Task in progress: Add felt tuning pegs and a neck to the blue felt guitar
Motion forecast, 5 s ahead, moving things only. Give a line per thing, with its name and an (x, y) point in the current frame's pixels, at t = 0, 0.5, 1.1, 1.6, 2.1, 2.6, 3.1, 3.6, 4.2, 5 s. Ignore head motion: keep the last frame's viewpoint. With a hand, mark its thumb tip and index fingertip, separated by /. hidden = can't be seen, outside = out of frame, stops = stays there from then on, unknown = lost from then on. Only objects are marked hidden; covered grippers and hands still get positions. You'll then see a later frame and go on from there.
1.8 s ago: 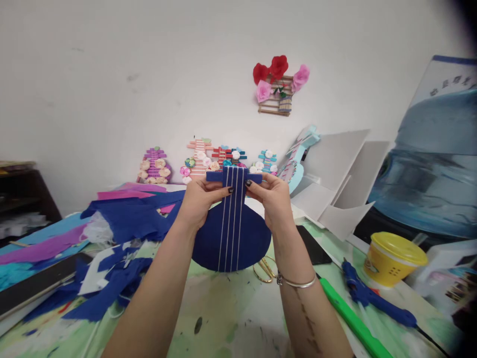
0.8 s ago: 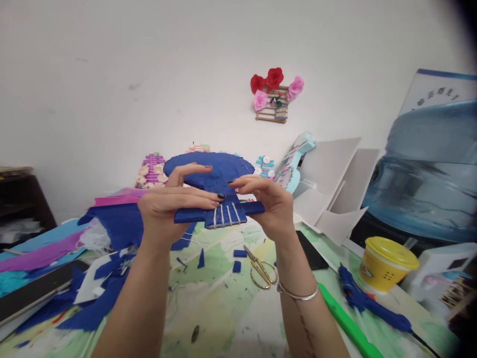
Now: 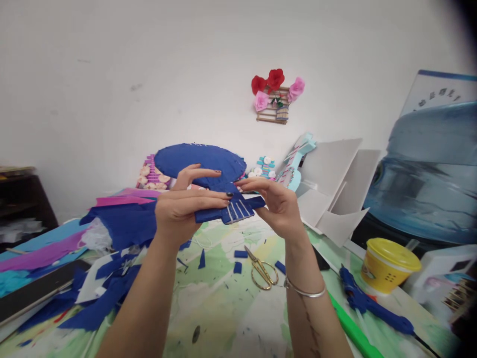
blue felt guitar: (207, 171) (199, 166) (191, 165) (192, 165) (191, 166) (195, 163) (190, 178) (222, 228) (225, 227) (228, 231)
left hand: (220, 204)/(231, 207) (231, 206)/(236, 208) (230, 205)/(235, 203) (229, 203)/(234, 203) (229, 205)/(235, 201) (230, 202)/(236, 205) (224, 197)/(230, 195) (218, 192)/(211, 183) (217, 181)/(215, 180) (220, 184)/(220, 183)
right hand: (252, 205)/(245, 192) (240, 211)/(238, 213) (268, 194)/(265, 195) (244, 203)/(238, 211) (270, 185)/(264, 187) (250, 196)/(244, 201) (296, 175)/(288, 188) (238, 189)/(241, 181) (240, 184)/(240, 183) (241, 184)/(239, 183)

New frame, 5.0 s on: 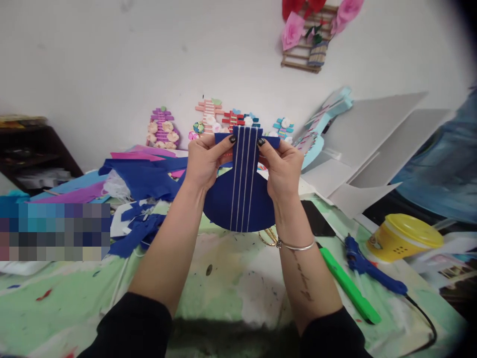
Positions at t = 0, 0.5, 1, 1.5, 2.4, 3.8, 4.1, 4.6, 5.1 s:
blue felt guitar: (242, 191) (249, 188) (249, 189) (249, 189) (248, 188) (232, 199) (208, 243) (206, 251) (206, 251)
left hand: (237, 138)/(236, 137) (234, 133)/(230, 127) (231, 134)/(225, 126) (230, 134)/(223, 126) (232, 135)/(227, 126) (232, 163)/(225, 165) (221, 200)/(214, 202) (238, 204)/(235, 203) (249, 219)/(251, 215)
right hand: (262, 139)/(258, 139) (273, 135)/(269, 138) (271, 137)/(267, 138) (268, 138)/(266, 136) (274, 139)/(272, 136) (332, 156)/(334, 156) (361, 234)/(364, 230) (382, 286)/(379, 285) (371, 278)/(373, 264)

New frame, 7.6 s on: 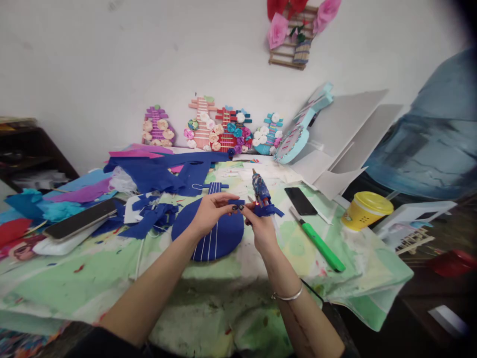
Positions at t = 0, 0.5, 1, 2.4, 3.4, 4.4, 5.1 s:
blue hot glue gun: (262, 196) (264, 210) (262, 210) (261, 212) (263, 214) (262, 212) (335, 230)
small blue felt tuning peg: (237, 203) (227, 195) (228, 197) (226, 195) (226, 197) (229, 199) (193, 191)
left hand: (239, 207)/(239, 198) (228, 197)/(228, 190) (229, 198)/(227, 193) (227, 199)/(226, 192) (227, 201)/(226, 193) (227, 204)/(227, 196) (188, 191)/(189, 186)
right hand: (242, 205)/(245, 209) (254, 216)/(247, 226) (250, 217)/(252, 233) (249, 222)/(252, 230) (251, 224)/(255, 231) (266, 222)/(260, 233) (345, 241)/(341, 233)

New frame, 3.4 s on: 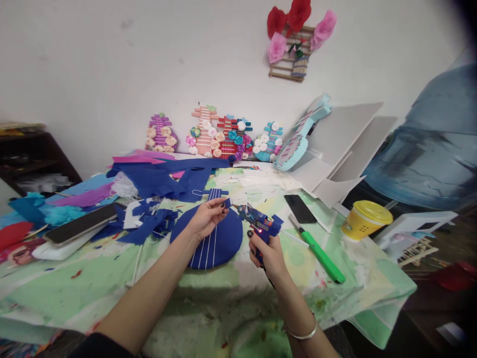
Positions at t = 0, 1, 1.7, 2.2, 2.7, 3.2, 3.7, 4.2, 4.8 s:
blue felt guitar: (208, 235) (208, 235) (208, 235) (208, 235) (205, 232) (221, 194) (221, 195) (217, 195) (214, 195)
blue hot glue gun: (260, 222) (260, 220) (335, 239) (341, 246) stops
small blue felt tuning peg: (225, 204) (228, 205) (193, 198) (193, 198) (117, 174) (191, 158) (214, 158) stops
left hand: (226, 207)/(225, 200) (227, 210)/(226, 203) (188, 197)/(189, 192) (188, 194)/(187, 191) (117, 171)/(118, 161) (189, 156)/(185, 155) (213, 156)/(210, 155) stops
right hand: (249, 231)/(253, 239) (264, 230)/(258, 241) (345, 251)/(341, 242) (240, 215)/(240, 212) (226, 210)/(228, 216) (252, 188)/(245, 185) (253, 192)/(245, 185) stops

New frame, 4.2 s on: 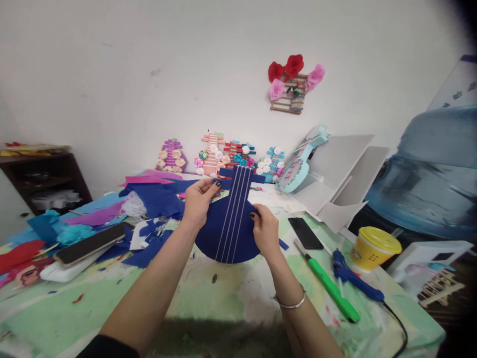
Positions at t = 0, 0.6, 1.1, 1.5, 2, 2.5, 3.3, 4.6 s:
right hand: (257, 216)/(248, 209) (256, 215)/(247, 209) (257, 216)/(247, 211) (251, 206)/(247, 196) (245, 196)/(237, 196) stops

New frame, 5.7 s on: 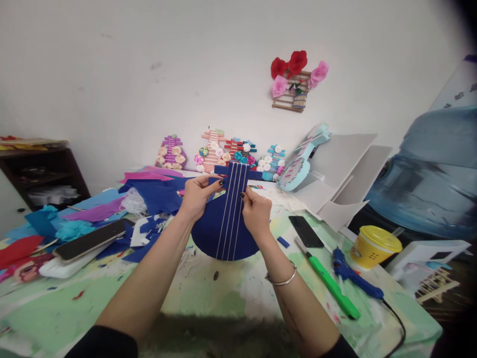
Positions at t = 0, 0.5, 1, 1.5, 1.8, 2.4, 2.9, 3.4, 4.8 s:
blue felt guitar: (227, 221) (228, 221) (228, 221) (228, 222) (229, 220) (214, 225) (223, 232) stops
small blue felt tuning peg: (218, 181) (218, 181) (218, 182) (218, 181) (219, 181) (222, 189) (222, 206) stops
small blue felt tuning peg: (283, 242) (283, 242) (283, 242) (283, 242) (283, 242) (283, 242) (283, 242) hidden (261, 229)
left hand: (224, 182)/(223, 177) (226, 182)/(223, 178) (225, 183)/(223, 178) (226, 183)/(223, 178) (222, 185)/(221, 173) (211, 206)/(209, 202) (235, 210)/(230, 211) unknown
right hand: (245, 194)/(239, 189) (245, 194)/(239, 190) (246, 195)/(239, 192) (246, 195)/(239, 190) (247, 193)/(239, 189) (324, 227)/(318, 223) (355, 283)/(355, 278) (311, 254)/(307, 250) (268, 233)/(265, 235)

